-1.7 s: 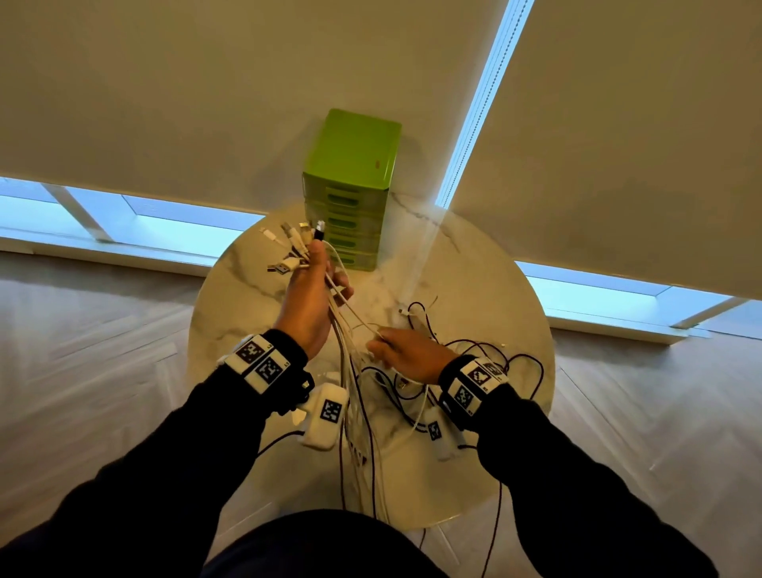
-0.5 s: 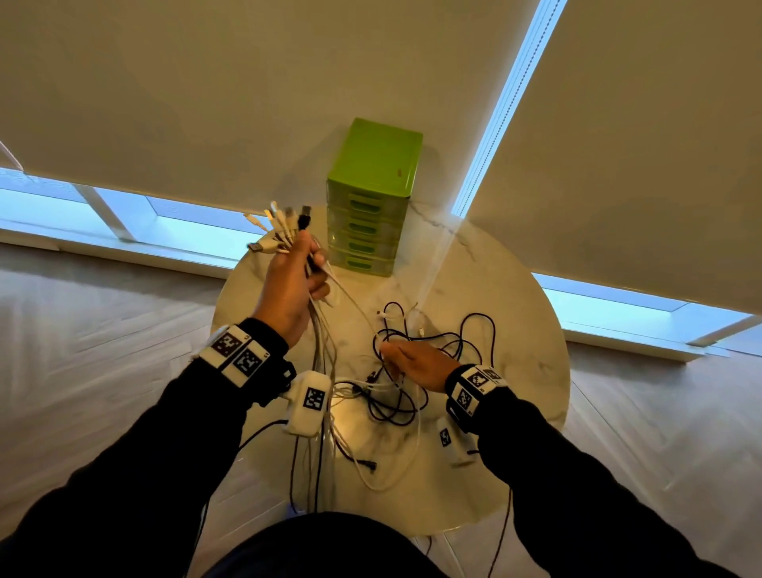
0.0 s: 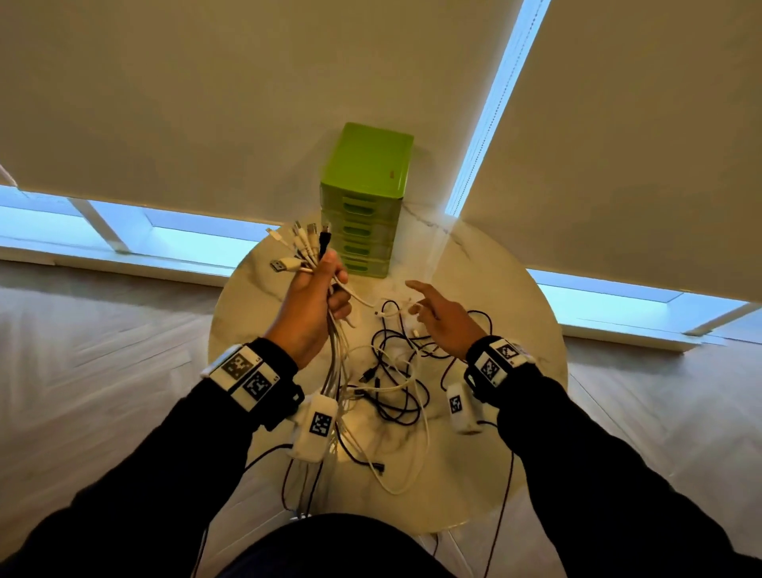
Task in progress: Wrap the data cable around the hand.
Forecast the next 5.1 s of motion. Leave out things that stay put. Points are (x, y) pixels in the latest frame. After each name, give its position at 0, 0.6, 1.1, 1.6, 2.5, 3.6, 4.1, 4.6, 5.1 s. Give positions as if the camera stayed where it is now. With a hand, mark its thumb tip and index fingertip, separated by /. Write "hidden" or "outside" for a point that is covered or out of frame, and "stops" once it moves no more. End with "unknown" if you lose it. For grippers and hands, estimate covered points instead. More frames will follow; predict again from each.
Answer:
bundle of data cables: (335, 334) (504, 397) (509, 396) (488, 378) (471, 354) (403, 360) (361, 374) (352, 385) (376, 370)
black data cable: (393, 381) (393, 381) (393, 381) (393, 381) (393, 381) (393, 381) (397, 384) (387, 357) (398, 322)
left hand: (331, 254)/(340, 274) (549, 329)/(553, 353) (540, 320)/(548, 341) (518, 302)/(524, 327) (484, 264)/(477, 290) (395, 276)/(383, 296) (349, 301)/(340, 320) (338, 315)/(331, 332) (355, 293)/(351, 315)
right hand: (422, 307)/(407, 287) (547, 387)/(554, 362) (558, 464)/(560, 431) (609, 388)/(593, 408) (466, 426)/(490, 436) (453, 367)/(453, 410) (371, 350)/(367, 353) (369, 331)/(369, 329) (379, 291)/(376, 286)

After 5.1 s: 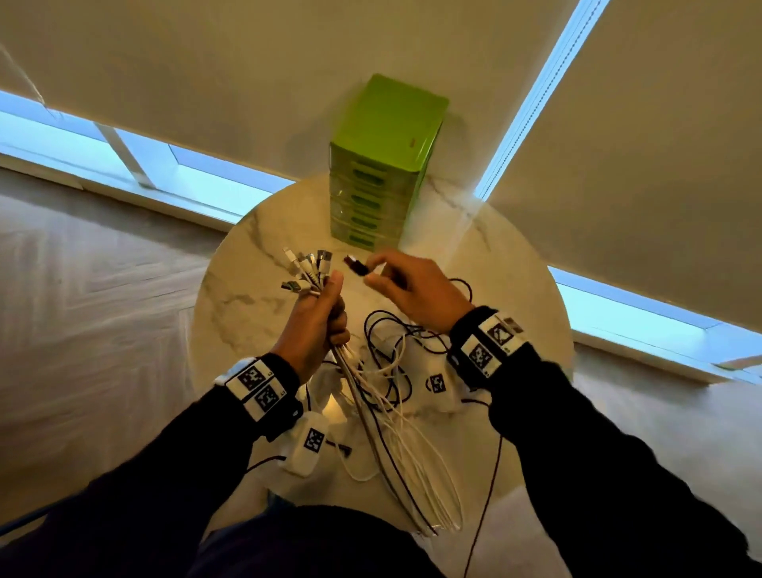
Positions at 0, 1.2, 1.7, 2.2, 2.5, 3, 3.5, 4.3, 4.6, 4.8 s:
bundle of data cables: (349, 364) (393, 387) (372, 354) (356, 338) (369, 354) (357, 320) (349, 345) (321, 313) (318, 324) (338, 342)
black data cable: (381, 316) (439, 364) (411, 365) (430, 317) (411, 309) (407, 331) (441, 257) (395, 323) (404, 329) (414, 317)
left hand: (341, 275)/(332, 299) (427, 306)/(411, 323) (379, 250)/(376, 287) (373, 222)/(371, 256) (393, 252)/(400, 294) (351, 208)/(358, 227) (389, 245)/(388, 282) (327, 205)/(327, 226) (335, 215)/(337, 228) (370, 236)/(363, 249)
right hand: (369, 277)/(367, 270) (414, 346)/(403, 355) (393, 374)/(393, 409) (459, 317)/(460, 353) (411, 284)/(406, 303) (425, 363)/(429, 388) (438, 271)/(440, 303) (437, 362)/(442, 384) (451, 327)/(441, 331) (452, 310)/(432, 300)

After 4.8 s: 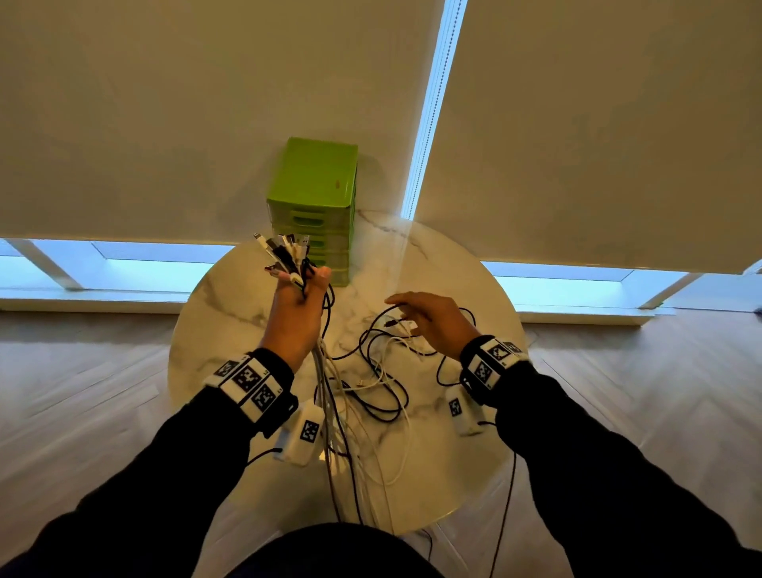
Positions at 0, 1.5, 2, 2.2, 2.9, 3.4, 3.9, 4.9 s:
bundle of data cables: (320, 360) (547, 435) (565, 423) (575, 425) (556, 415) (582, 435) (611, 428) (623, 417)
black data cable: (379, 318) (587, 409) (648, 424) (637, 449) (661, 424) (603, 492) (577, 441) (586, 456)
left hand: (324, 262)/(321, 277) (602, 368)/(602, 385) (600, 341)/(599, 370) (607, 351)/(610, 375) (578, 320)/(582, 348) (653, 397)/(636, 406) (674, 397)/(671, 329) (673, 361)/(651, 362)
right hand: (408, 310)/(390, 306) (577, 416)/(573, 403) (659, 463)/(640, 454) (609, 479)/(614, 436) (641, 447)/(622, 450) (573, 405)/(568, 381) (611, 400)/(615, 417) (626, 388)/(607, 410)

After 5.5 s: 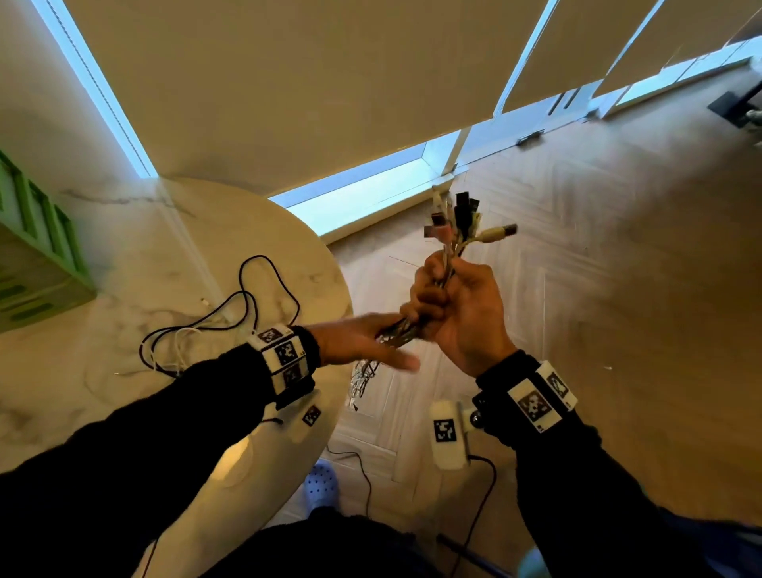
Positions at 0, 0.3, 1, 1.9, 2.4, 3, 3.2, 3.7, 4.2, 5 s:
bundle of data cables: (411, 324) (425, 305) (461, 295) (408, 275) (346, 313) (133, 371) (90, 415) (78, 452) (97, 417) (92, 428)
white data cable: (179, 343) (179, 343) (179, 343) (179, 343) (179, 343) (179, 343) (179, 343) (179, 343) (132, 293) (89, 384)
left hand: (424, 360)/(434, 329) (419, 294)/(408, 295) (456, 269)/(468, 259) (401, 207)/(388, 217) (330, 197)/(315, 227) (65, 244)/(52, 283) (14, 300)/outside (20, 344)/(8, 378) (23, 330)/(15, 358) (57, 335)/(60, 356)
right hand: (440, 258)/(440, 281) (465, 277)/(483, 296) (447, 296)/(435, 287) (436, 320)/(444, 333) (379, 414)/(383, 389) (213, 419)/(240, 432) (235, 379)/(226, 389) (227, 288)/(211, 283) (161, 280)/(151, 284) (65, 394)/(71, 382)

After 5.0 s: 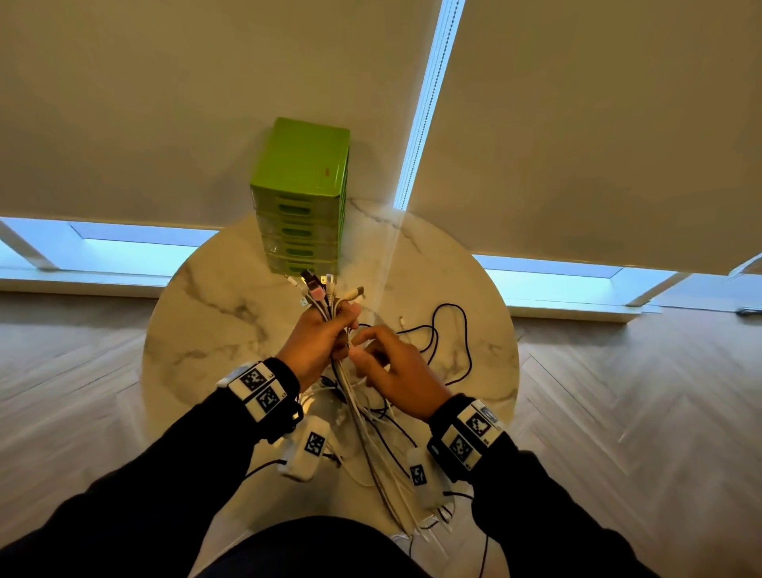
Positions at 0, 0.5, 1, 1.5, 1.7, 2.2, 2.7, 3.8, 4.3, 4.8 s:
bundle of data cables: (344, 381) (345, 382) (345, 385) (313, 363) (286, 355) (320, 375) (263, 355) (347, 371) (450, 393) (498, 435)
white data cable: (363, 352) (368, 319) (357, 351) (366, 369) (356, 358) (325, 323) (323, 346) (407, 297) (534, 351) (570, 460)
left hand: (357, 306)/(354, 322) (359, 305)/(353, 310) (325, 291)/(336, 319) (267, 251)/(291, 274) (238, 238)/(257, 271) (301, 275)/(331, 299) (221, 244)/(236, 268) (377, 267)/(362, 292) (504, 299)/(488, 322) (552, 357)/(555, 374)
right hand: (353, 351)/(354, 343) (370, 319)/(368, 322) (348, 341)/(367, 363) (372, 371)/(380, 407) (392, 368)/(416, 404) (314, 313)/(311, 326) (357, 370)/(377, 404) (424, 297)/(420, 317) (559, 362)/(551, 373) (569, 472)/(561, 450)

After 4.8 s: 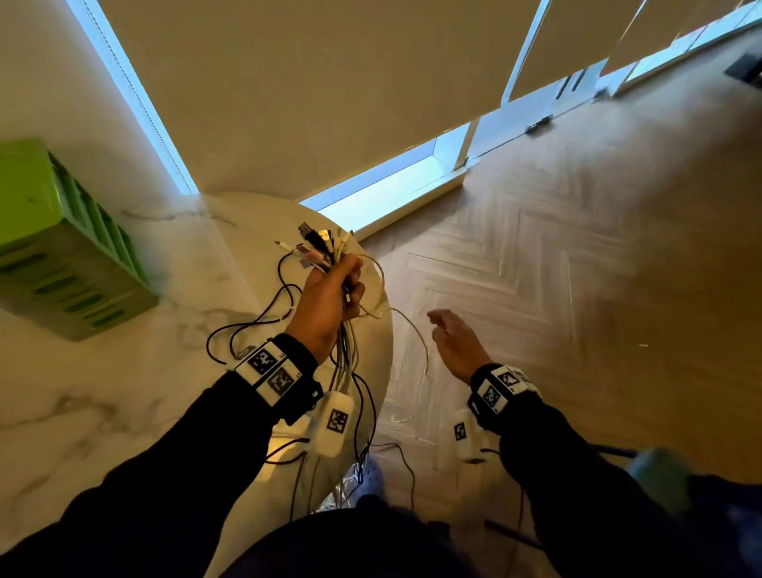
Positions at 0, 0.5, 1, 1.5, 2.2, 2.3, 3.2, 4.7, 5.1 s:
bundle of data cables: (345, 346) (356, 340) (400, 326) (417, 324) (394, 294) (398, 302) (497, 263) (212, 384) (188, 411)
white data cable: (411, 324) (421, 270) (428, 336) hidden hidden hidden hidden hidden hidden
left hand: (350, 253)/(359, 266) (342, 246)/(360, 261) (399, 244)/(403, 278) (437, 249)/(430, 281) (399, 200)/(396, 220) (404, 216)/(401, 240) (444, 270)/(439, 264) (140, 288)/(142, 311) (104, 325)/(110, 351)
right hand: (437, 330)/(426, 317) (438, 284)/(441, 310) (412, 375)/(390, 319) (393, 355)/(384, 310) (377, 350)/(401, 352) (377, 359)/(394, 327) (519, 236)/(533, 250) (259, 468)/(281, 446) (289, 353)/(302, 343)

